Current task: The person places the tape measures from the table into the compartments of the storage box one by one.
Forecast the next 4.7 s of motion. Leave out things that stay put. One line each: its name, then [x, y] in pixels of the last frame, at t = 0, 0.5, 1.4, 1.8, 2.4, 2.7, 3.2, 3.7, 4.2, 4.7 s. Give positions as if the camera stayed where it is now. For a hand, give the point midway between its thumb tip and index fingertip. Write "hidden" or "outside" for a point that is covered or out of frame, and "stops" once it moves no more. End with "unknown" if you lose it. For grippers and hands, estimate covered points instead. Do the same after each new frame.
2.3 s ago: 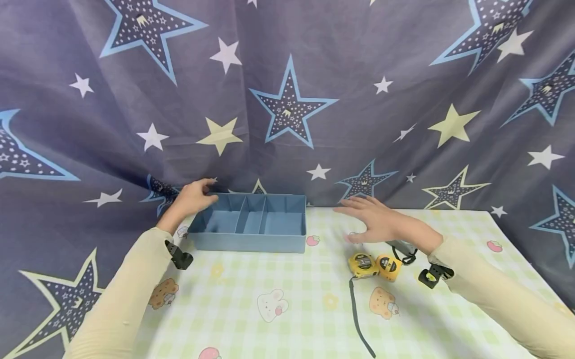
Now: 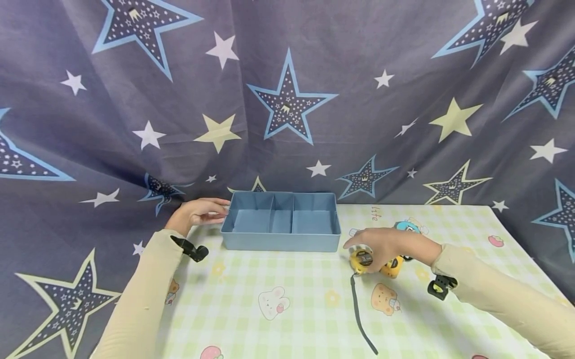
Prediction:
blue compartment storage box: [281, 221] [294, 221] stops
yellow tape measure with black strap: [362, 260] [362, 260] [362, 260] [362, 260] [362, 260] [364, 266] [364, 265] [365, 265] [365, 262] [368, 246]
left hand: [222, 208] [234, 207] stops
right hand: [347, 258] [350, 261] [353, 264] [353, 266] [352, 265] [347, 262] [349, 263] [349, 263] [350, 261] [351, 244]

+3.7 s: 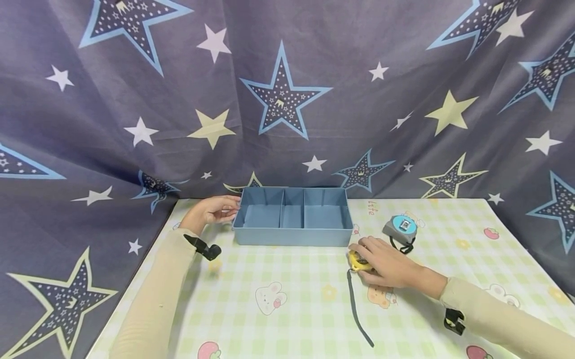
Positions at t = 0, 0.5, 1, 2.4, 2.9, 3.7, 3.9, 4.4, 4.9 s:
yellow tape measure with black strap: [360, 260] [361, 257] [363, 241] [364, 209] [368, 200] [367, 165] [365, 157] [350, 168] [340, 181]
right hand: [345, 258] [346, 256] [347, 239] [349, 208] [352, 200] [352, 165] [350, 157] [335, 167] [326, 182]

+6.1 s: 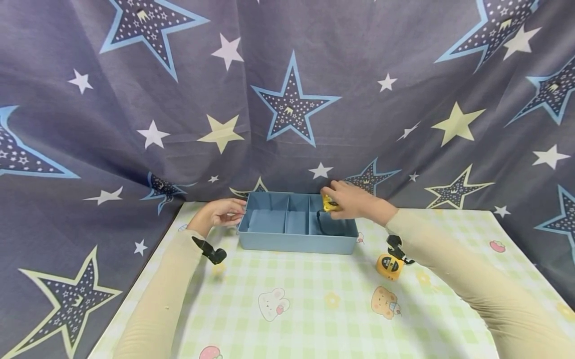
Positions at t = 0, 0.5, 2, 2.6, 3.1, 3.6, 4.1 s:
yellow tape measure with black strap: [332, 203] [330, 205] [326, 211] [325, 215] stops
right hand: [318, 205] [317, 208] [318, 216] stops

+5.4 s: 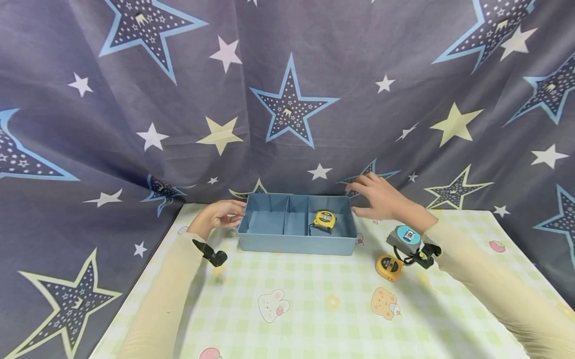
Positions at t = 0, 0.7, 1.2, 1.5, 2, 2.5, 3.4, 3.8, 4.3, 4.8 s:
right hand: [341, 199] [370, 217] [382, 223] [387, 226] [388, 228] [375, 242] [372, 260] stops

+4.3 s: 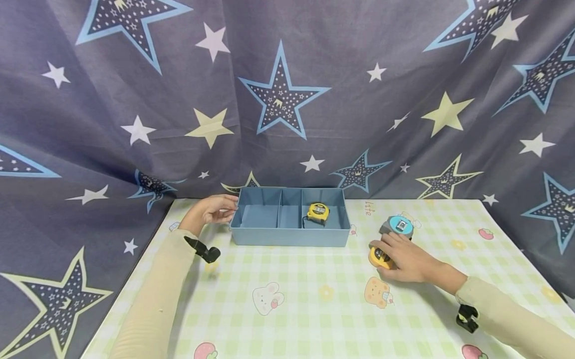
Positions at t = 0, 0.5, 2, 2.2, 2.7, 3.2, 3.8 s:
orange-yellow tape measure: [381, 257] [377, 253] [377, 241] [377, 237] [377, 227] [375, 216] [370, 209]
right hand: [365, 255] [362, 252] [363, 239] [363, 234] [362, 225] [360, 214] [355, 206]

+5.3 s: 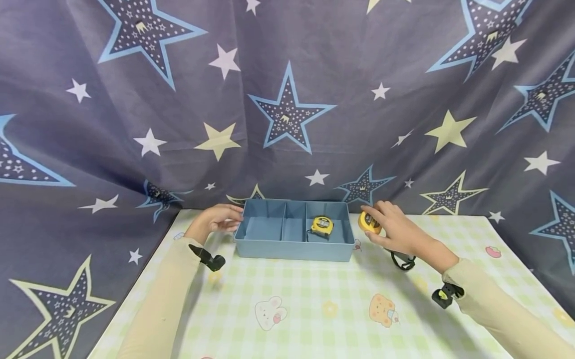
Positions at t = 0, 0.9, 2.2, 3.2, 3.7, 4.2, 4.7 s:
orange-yellow tape measure: [370, 221] [367, 220] [363, 214] [352, 207] [346, 204] [335, 202] [323, 199]
right hand: [355, 220] [352, 217] [348, 212] [337, 205] [332, 201] [322, 199] [310, 197]

